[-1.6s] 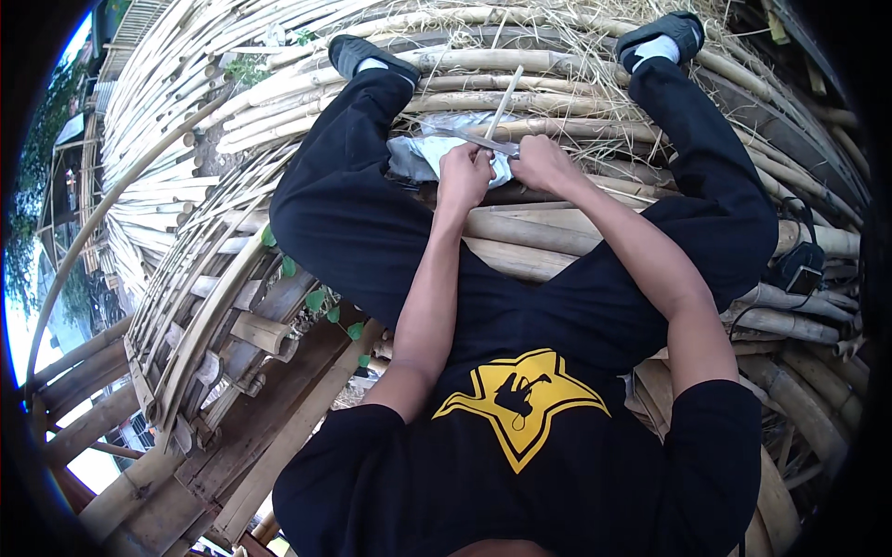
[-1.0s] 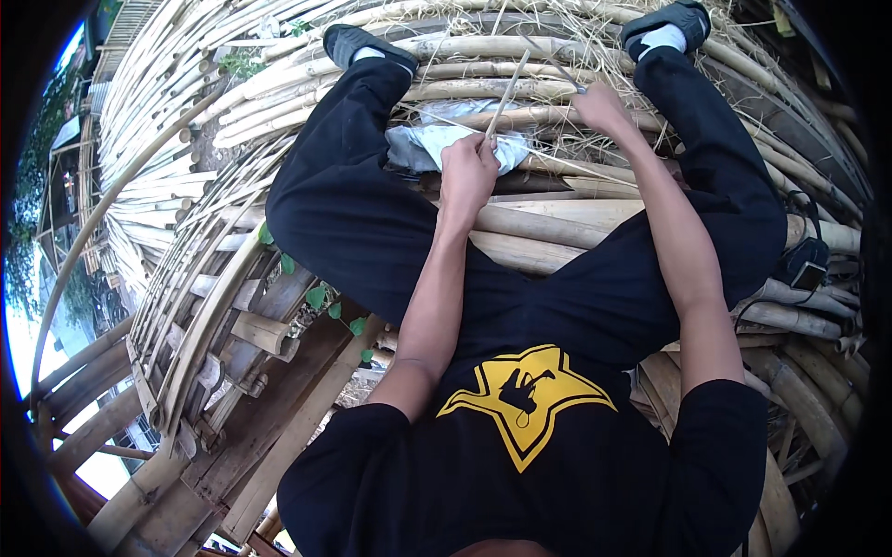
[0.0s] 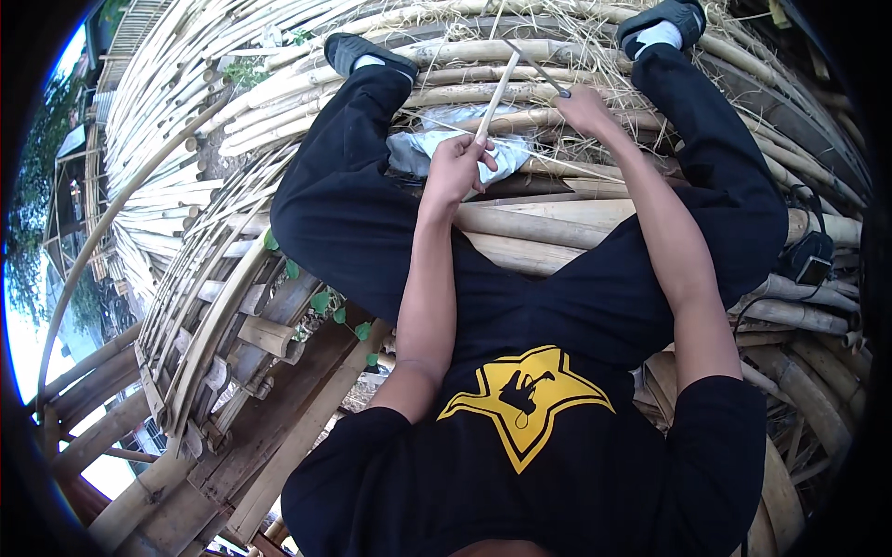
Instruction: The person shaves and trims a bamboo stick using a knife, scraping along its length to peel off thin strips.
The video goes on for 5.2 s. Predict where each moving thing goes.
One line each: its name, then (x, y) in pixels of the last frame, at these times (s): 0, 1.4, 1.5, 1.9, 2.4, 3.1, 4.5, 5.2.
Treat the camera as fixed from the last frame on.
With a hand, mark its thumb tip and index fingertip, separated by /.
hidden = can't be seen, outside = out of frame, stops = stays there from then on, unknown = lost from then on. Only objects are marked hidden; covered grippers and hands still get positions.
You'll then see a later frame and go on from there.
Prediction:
thin bamboo stick: (493, 106) (503, 125) (514, 109) (508, 101) (503, 112) (502, 111) (531, 109) (510, 90)
knife with black handle: (552, 82) (559, 100) (605, 82) (516, 131) (635, 78) (587, 91) (565, 85) (514, 107)
left hand: (483, 137)/(489, 151) (486, 147)/(495, 163) (493, 143)/(502, 162) (486, 137)/(497, 154) (481, 147)/(492, 164) (488, 153)/(496, 163) (525, 129)/(531, 138) (507, 117)/(517, 130)
right hand: (556, 104)/(567, 112) (576, 117)/(582, 117) (601, 101)/(606, 106) (536, 150)/(545, 152) (626, 93)/(632, 104) (597, 108)/(604, 112) (538, 81)/(545, 98) (529, 118)/(545, 123)

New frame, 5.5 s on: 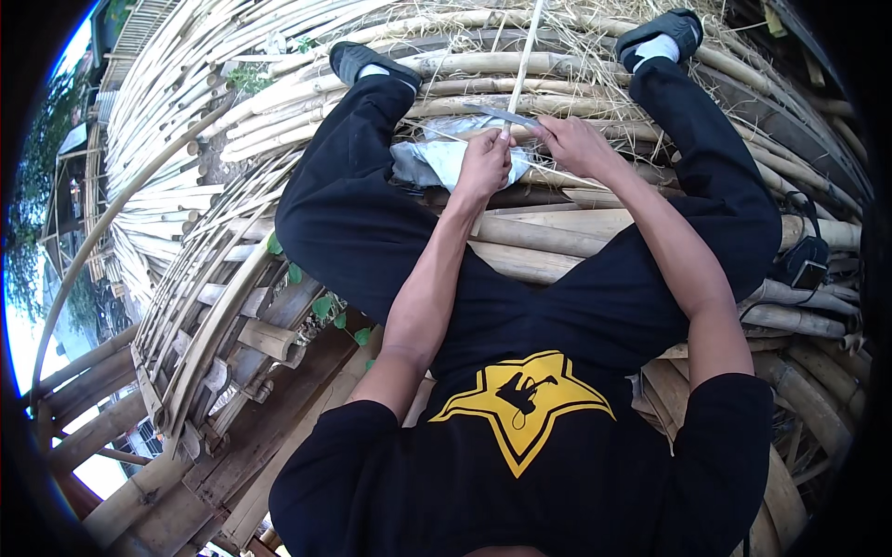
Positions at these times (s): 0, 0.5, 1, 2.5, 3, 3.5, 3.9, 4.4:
thin bamboo stick: (511, 106) (515, 130) (513, 119) (499, 100) (494, 96) (498, 98) (492, 91) (499, 101)
knife with black handle: (524, 121) (549, 102) (546, 103) (532, 91) (529, 92) (530, 94) (526, 84) (535, 95)
left hand: (507, 131)/(515, 147) (512, 143)/(516, 156) (506, 144)/(513, 156) (500, 90)/(514, 130) (496, 95)/(503, 113) (501, 99)/(505, 116) (495, 91)/(501, 109) (504, 100)/(508, 118)
right hand: (536, 128)/(551, 135) (559, 108)/(573, 116) (550, 106)/(570, 117) (539, 101)/(552, 105) (543, 103)/(544, 90) (542, 105)/(551, 109) (540, 94)/(556, 95) (545, 102)/(551, 95)

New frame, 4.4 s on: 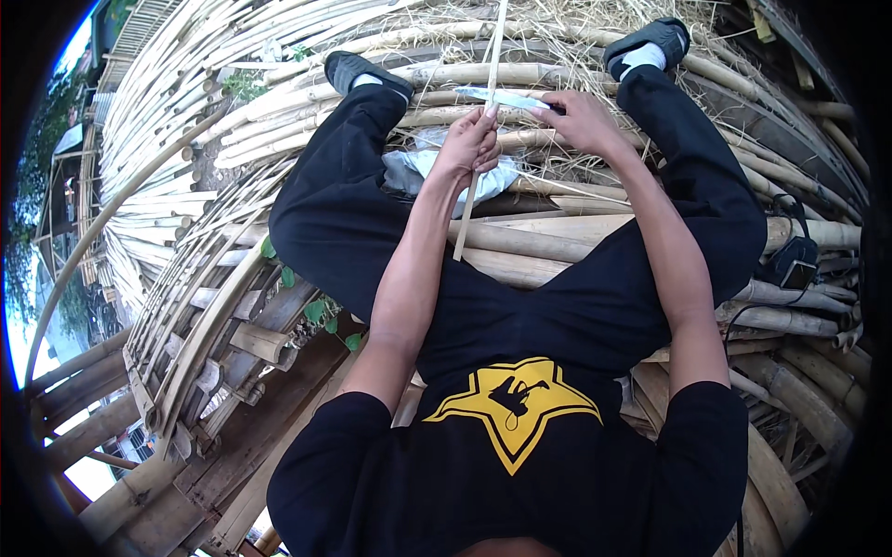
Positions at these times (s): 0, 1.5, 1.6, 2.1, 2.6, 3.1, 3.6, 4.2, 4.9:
thin bamboo stick: (489, 109) (500, 110) (503, 109) (500, 114) (505, 112) (507, 122) (497, 135) (496, 149) (466, 118)
knife with black handle: (524, 103) (548, 90) (549, 91) (542, 77) (515, 125) (529, 95) (529, 113) (527, 125) (510, 122)
left hand: (494, 108)/(498, 125) (491, 116)/(513, 125) (501, 121)/(515, 127) (498, 121)/(510, 133) (499, 126)/(505, 141) (506, 136)/(511, 148) (500, 145)/(501, 155) (498, 149)/(507, 156) (452, 123)/(492, 110)
right hand: (534, 109)/(540, 103) (546, 92)/(551, 120) (554, 88)/(556, 114) (538, 96)/(555, 102) (532, 126)/(546, 123) (541, 108)/(556, 115) (538, 122)/(552, 124) (534, 134)/(549, 145) (521, 130)/(534, 150)

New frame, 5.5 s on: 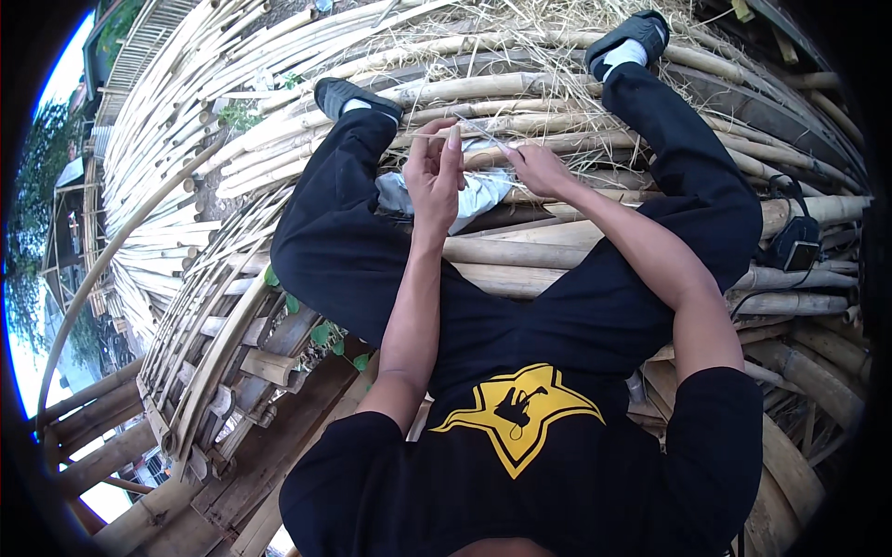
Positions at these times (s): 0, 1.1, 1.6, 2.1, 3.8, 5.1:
thin bamboo stick: (449, 136) (432, 132) (448, 135) (437, 141) (431, 132) (409, 128)
knife with black handle: (499, 143) (500, 139) (510, 147) (497, 142) (503, 137) (516, 157)
left hand: (451, 137)/(455, 123) (423, 127)/(429, 131) (455, 132)/(452, 133) (430, 140)/(447, 135) (431, 127)/(444, 133) (398, 127)/(423, 131)
right hand: (504, 149)/(520, 168) (502, 155)/(514, 166) (514, 161)/(524, 157) (499, 156)/(513, 171) (503, 149)/(515, 165) (512, 170)/(528, 180)

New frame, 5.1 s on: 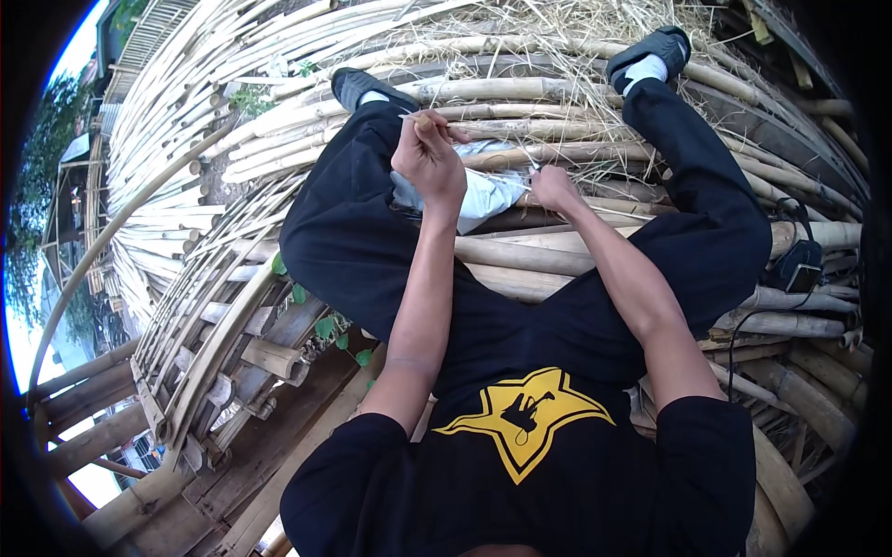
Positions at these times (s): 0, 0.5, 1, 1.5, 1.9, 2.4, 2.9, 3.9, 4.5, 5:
thin bamboo stick: (432, 121) (430, 127) (432, 132) (416, 137) (414, 138) (428, 134) (415, 135) (412, 137) (464, 114) (540, 142)
knife with black handle: (530, 159) (504, 136) (509, 147) (494, 139) (488, 139) (505, 144) (485, 141) (509, 147) (590, 97) (612, 60)
left hand: (423, 119)/(445, 125) (419, 127)/(438, 124) (437, 116)/(448, 132) (422, 119)/(436, 135) (419, 119)/(436, 137) (437, 119)/(447, 137) (416, 118)/(432, 135) (422, 120)/(435, 137) (377, 137)/(412, 132) (448, 132)/(460, 127)
right hand: (525, 171)/(540, 182) (499, 141)/(508, 150) (512, 159)/(521, 171) (500, 152)/(508, 166) (499, 148)/(508, 164) (508, 153)/(517, 168) (491, 152)/(504, 164) (510, 155)/(519, 166) (572, 82)/(561, 94) (584, 66)/(591, 73)

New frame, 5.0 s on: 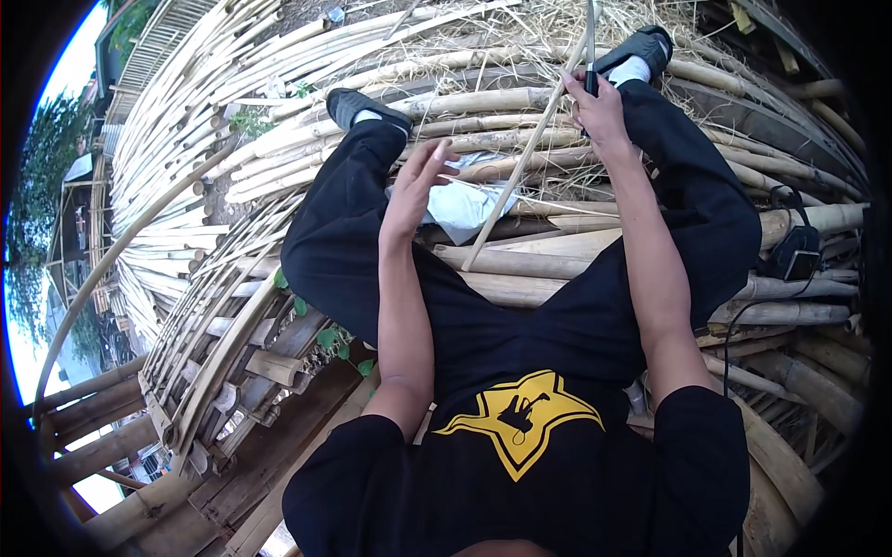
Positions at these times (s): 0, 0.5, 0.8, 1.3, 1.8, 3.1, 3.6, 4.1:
thin bamboo stick: (527, 153) (493, 141) (484, 130) (484, 134) (489, 128) (491, 152) (485, 143) (482, 148)
knife with black handle: (591, 67) (515, 96) (488, 147) (494, 155) (506, 150) (521, 141) (498, 157) (492, 153)
left hand: (436, 148)/(449, 144) (493, 161)/(505, 167) (484, 153)/(493, 159) (483, 163)/(489, 170) (484, 163)/(485, 171) (486, 178)/(489, 185) stops
right hand: (564, 75)/(571, 81) (525, 109)/(536, 125) (500, 157)/(511, 154) (502, 160)/(522, 169) (509, 157)/(527, 163) (526, 145)/(547, 157) (501, 158)/(517, 170) (498, 162)/(515, 169)

